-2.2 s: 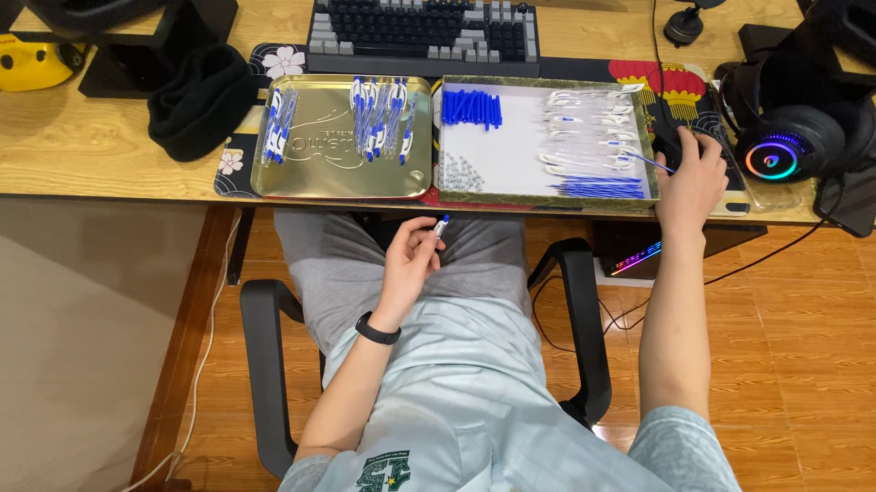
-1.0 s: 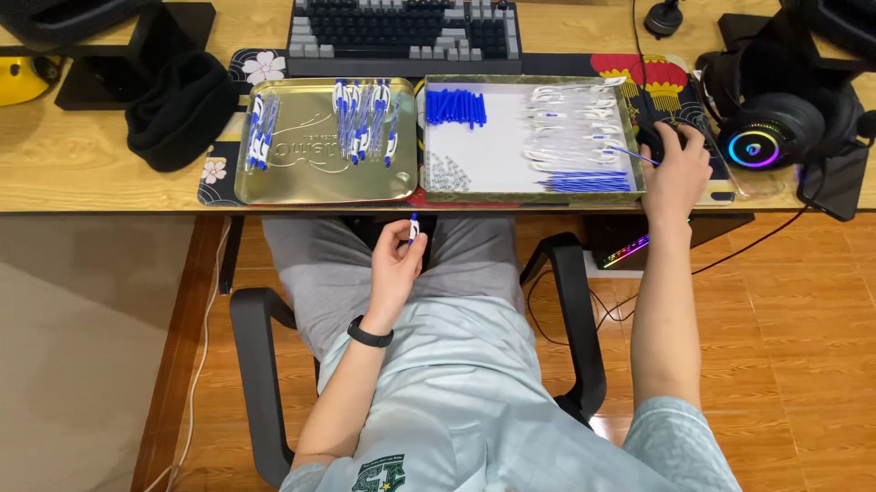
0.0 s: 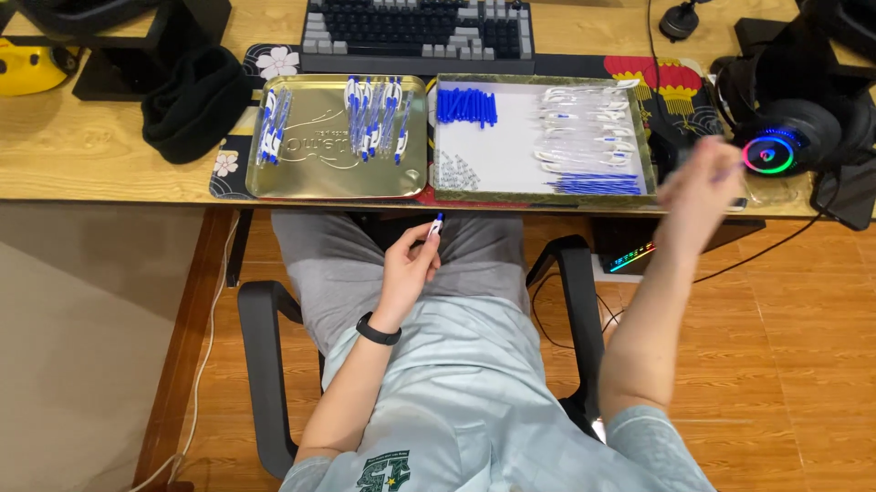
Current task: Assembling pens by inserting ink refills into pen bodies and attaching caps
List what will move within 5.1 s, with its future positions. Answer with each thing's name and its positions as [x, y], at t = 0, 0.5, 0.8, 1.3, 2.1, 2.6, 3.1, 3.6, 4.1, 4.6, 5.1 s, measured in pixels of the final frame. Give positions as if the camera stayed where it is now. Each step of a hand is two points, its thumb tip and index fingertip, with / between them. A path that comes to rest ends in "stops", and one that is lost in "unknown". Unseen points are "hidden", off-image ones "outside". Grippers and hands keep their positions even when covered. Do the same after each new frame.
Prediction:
thin blue ink refill: [714, 178] [550, 212] [483, 240] [472, 249] [460, 260] [470, 235] [469, 244] [534, 248] [587, 144] [513, 72] [526, 81]
clear pen barrel with white clip: [433, 235] [435, 238] [437, 242] [430, 238] [430, 236] [436, 247] [436, 242] [452, 250] stops
blue pen plunger cap: [441, 217] [429, 216] [407, 216] [404, 215] [410, 218] [409, 221] [444, 236] [481, 236] [537, 116] [495, 103] [494, 113]
left hand: [435, 237]/[440, 227] [433, 239]/[435, 223] [428, 236]/[426, 221] [424, 234]/[423, 220] [428, 236]/[424, 226] [432, 238]/[430, 227] [449, 247]/[435, 243] [460, 257]/[459, 244] [462, 258]/[462, 244] [460, 258]/[462, 246] [456, 254]/[457, 231]
right hand: [714, 137]/[700, 160] [538, 196]/[509, 207] [462, 234]/[453, 224] [448, 238]/[429, 234] [437, 249]/[429, 242] [443, 241]/[441, 236] [439, 242]/[432, 229] [486, 228]/[477, 225] [529, 141]/[542, 104] [493, 105]/[500, 107] [510, 77]/[507, 111]

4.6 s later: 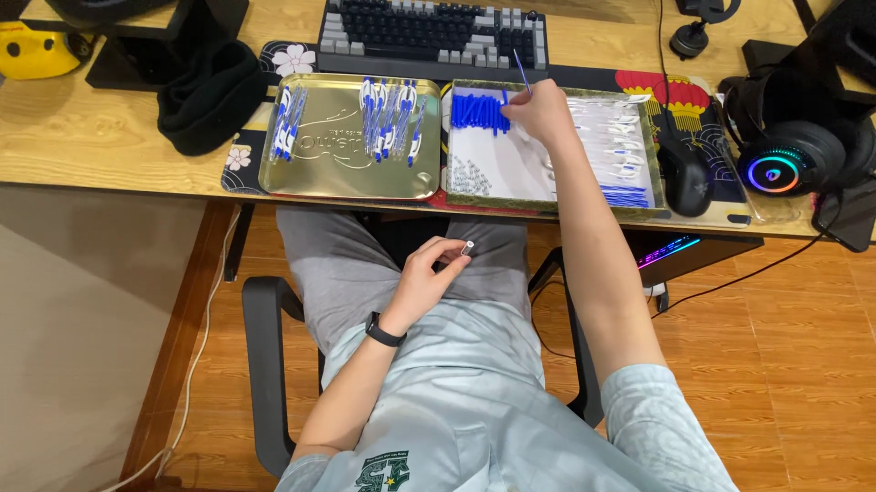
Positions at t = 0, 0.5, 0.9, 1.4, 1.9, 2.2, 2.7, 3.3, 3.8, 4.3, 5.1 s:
thin blue ink refill: [524, 78] [538, 88] [541, 208] [500, 229] [649, 168] [643, 134] [624, 134] [510, 195] [510, 150] [470, 226] [634, 172]
clear pen barrel with white clip: [461, 251] [459, 247] [456, 260] [458, 240] [602, 143] [595, 114] [599, 137] hidden hidden hidden hidden
thin blue ink refill: hidden hidden [463, 268] [451, 242] [459, 230] [462, 229] [462, 224] [461, 229] [454, 223] [442, 235] [600, 190]
small metal spring: hidden hidden hidden hidden [472, 207] [475, 205] [475, 200] [472, 210] [481, 166] hidden hidden
left hand: [465, 260]/[468, 248] [461, 255]/[463, 233] [441, 242]/[438, 224] [445, 243]/[452, 243] [447, 250]/[454, 247] [448, 247]/[455, 247] [448, 247]/[454, 246] [449, 248]/[456, 250] [443, 242]/[449, 242] [446, 245]/[455, 246] [449, 247]/[462, 250]
right hand: [503, 109]/[510, 112] [523, 83]/[518, 116] [511, 202]/[495, 204] [458, 246]/[462, 238] [568, 155]/[571, 120] [607, 138]/[591, 133] [613, 147]/[616, 129] [475, 208]/[472, 198] [483, 160]/[484, 157] [450, 236]/[437, 233] [622, 186]/[625, 183]

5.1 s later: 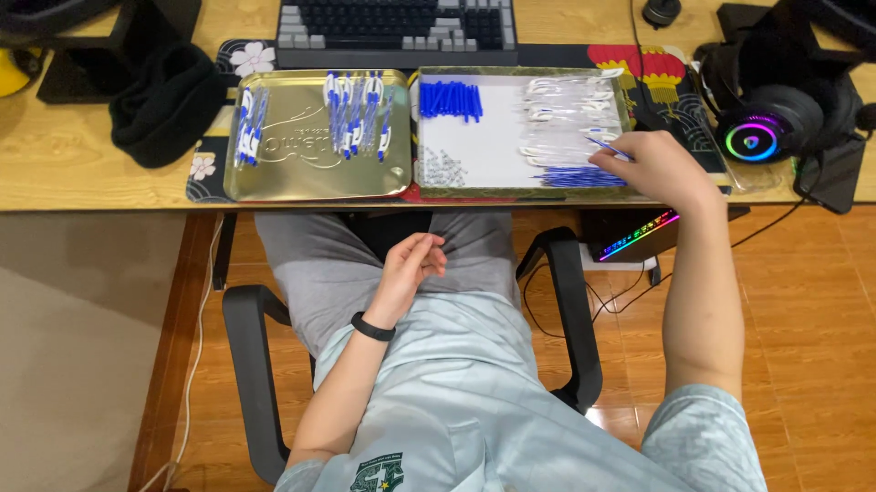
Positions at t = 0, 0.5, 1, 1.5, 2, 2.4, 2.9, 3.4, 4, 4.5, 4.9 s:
thin blue ink refill: [610, 149] [622, 153] [655, 173] [648, 165] [636, 167] [544, 199] [504, 208] [465, 221] [439, 241] [427, 249] [451, 228]
clear pen barrel with white clip: hidden hidden [326, 115] [326, 115] [312, 104] [426, 212] [452, 226] [413, 239] [401, 231] [395, 229] [408, 241]
blue pen plunger cap: hidden hidden hidden hidden [317, 64] [451, 173] [473, 200] [412, 213] [378, 210] [364, 212] [387, 218]
left hand: [429, 240]/[443, 242] [425, 240]/[439, 241] [404, 235]/[416, 233] [339, 136]/[333, 134] [308, 133]/[309, 132] [412, 240]/[410, 230] [434, 252]/[433, 239] [417, 238]/[410, 229] [399, 228]/[399, 216] [390, 225]/[388, 214] [409, 236]/[402, 220]
right hand: [599, 164]/[602, 161] [604, 151]/[577, 152] [648, 160]/[616, 160] [626, 157]/[593, 166] [615, 158]/[586, 158] [515, 189]/[504, 183] [471, 205]/[464, 201] [442, 220]/[433, 209] [414, 237]/[405, 228] [413, 240]/[406, 235] [425, 231]/[417, 231]

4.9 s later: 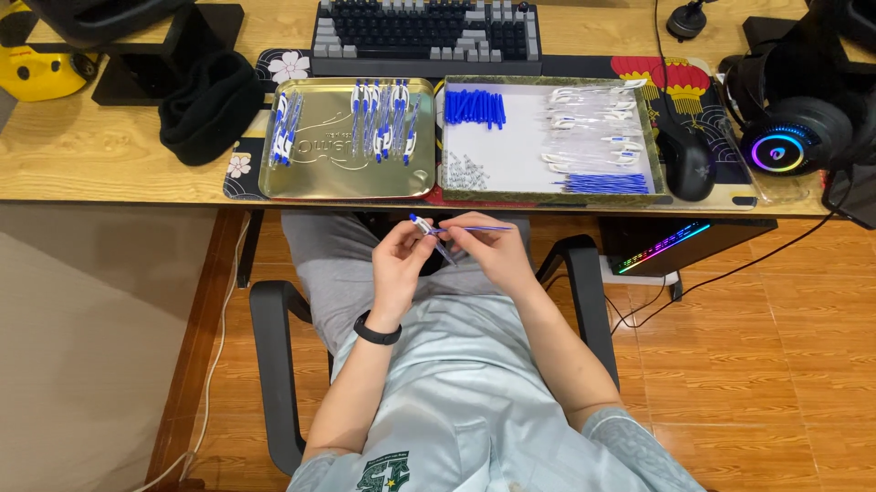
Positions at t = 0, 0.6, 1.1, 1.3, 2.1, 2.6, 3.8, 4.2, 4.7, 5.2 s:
thin blue ink refill: [476, 228] [485, 213] [475, 231] [493, 234] [570, 191] [514, 78] [487, 239] [520, 225] [509, 221] [684, 188]
clear pen barrel with white clip: [434, 239] [439, 243] [435, 242] [439, 244] [453, 246] [455, 246] [441, 239] [464, 228] [468, 224] [613, 158]
blue pen plunger cap: [413, 217] [432, 223] [446, 234] [458, 231] [522, 167] [491, 93] hidden hidden hidden hidden
thin blue ink refill: hidden hidden hidden hidden hidden hidden [449, 247] [473, 228] [468, 228] [472, 238]
left hand: [434, 235]/[428, 220] [445, 240]/[434, 229] [450, 242]/[436, 240] [454, 244]/[441, 238] [460, 251]/[459, 238] [461, 251]/[460, 239] [426, 231]/[422, 215] [436, 234]/[436, 227] [465, 259]/[465, 259] [463, 261]/[466, 261]
right hand: [450, 230]/[442, 229] [475, 218]/[454, 212] [448, 237]/[445, 226] [458, 231]/[455, 222] [532, 180]/[524, 178] [489, 107]/[491, 94] [471, 244]/[464, 233] [495, 236]/[491, 219] [463, 228]/[464, 217] [622, 173]/[619, 152]

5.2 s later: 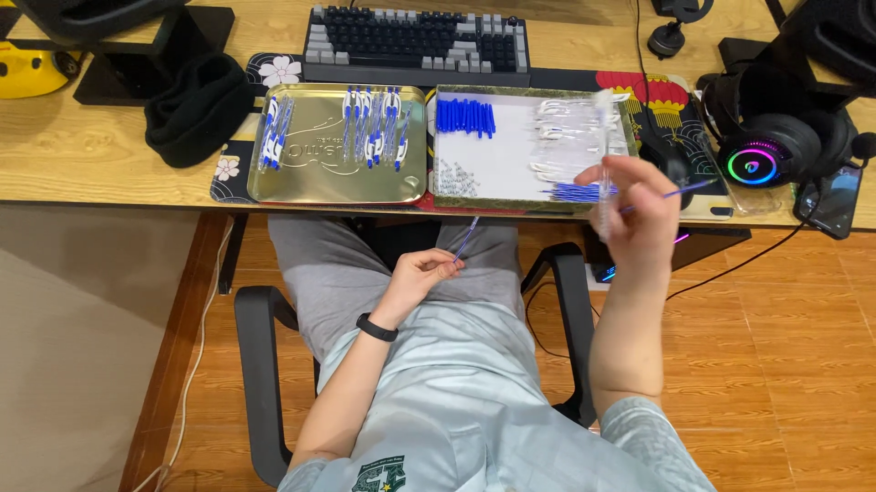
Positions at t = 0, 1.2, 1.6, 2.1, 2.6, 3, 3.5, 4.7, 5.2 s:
thin blue ink refill: [671, 194] [511, 202] [485, 126] [466, 119] [444, 210] [537, 171] [608, 170] [587, 211] [580, 212]
thin blue ink refill: [464, 242] [461, 240] [460, 233] [455, 233] [431, 232] [520, 178] [588, 190] hidden hidden
small metal spring: [475, 221] [468, 220] [457, 145] [449, 141] hidden hidden hidden hidden hidden
left hand: [455, 265]/[457, 265] [455, 260]/[455, 260] [453, 258]/[454, 259] [449, 257]/[452, 256] [436, 248]/[442, 246] [439, 248]/[449, 250] [440, 248]/[452, 252] [282, 156]/[283, 153] [277, 157]/[271, 142]
right hand: [611, 179]/[609, 159] [474, 215]/[464, 209] [459, 149]/[457, 138] [452, 141]/[451, 140] [427, 230]/[414, 222] [511, 188]/[504, 180] [602, 189]/[602, 191] [580, 205]/[549, 211] [573, 207]/[544, 214]

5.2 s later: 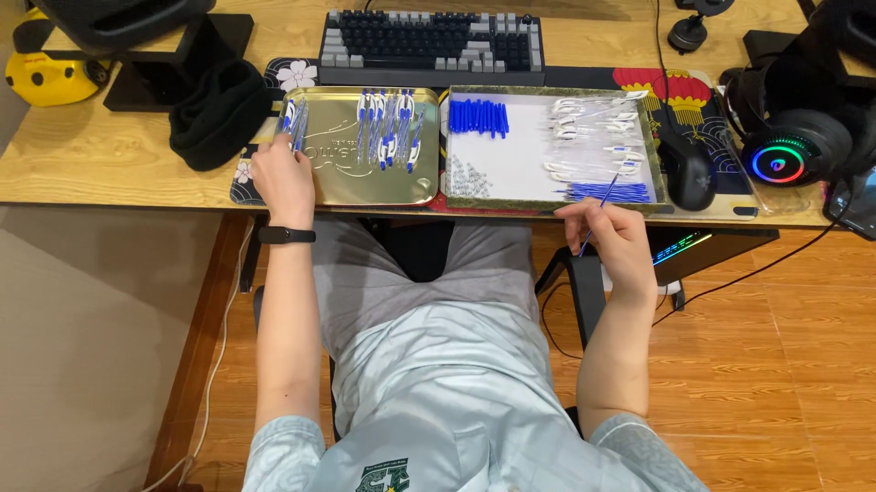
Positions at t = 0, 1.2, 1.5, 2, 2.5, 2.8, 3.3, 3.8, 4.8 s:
thin blue ink refill: [598, 212] [531, 221] [470, 241] [463, 247] [475, 241] [476, 236] [500, 213] [491, 246] [583, 176]
clear pen barrel with white clip: [297, 133] [420, 248] [420, 245] [432, 241] [433, 239] [435, 248] [441, 245] [439, 252] [459, 253]
blue pen plunger cap: hidden [415, 217] [417, 209] [404, 214] [430, 228] [424, 230] [450, 231] [454, 242] [517, 161]
left hand: [295, 158]/[289, 143] [423, 235]/[427, 216] [412, 228]/[425, 215] [417, 232]/[420, 219] [440, 241]/[435, 224] [438, 244]/[435, 233] [454, 250]/[442, 239] [457, 248]/[441, 247] [466, 260]/[464, 245]
right hand: [591, 206]/[561, 213] [510, 209]/[499, 196] [453, 241]/[440, 231] [445, 242]/[435, 233] [453, 239]/[441, 236] [452, 237]/[441, 238] [484, 219]/[469, 214] [454, 245]/[451, 233] [522, 177]/[527, 152]

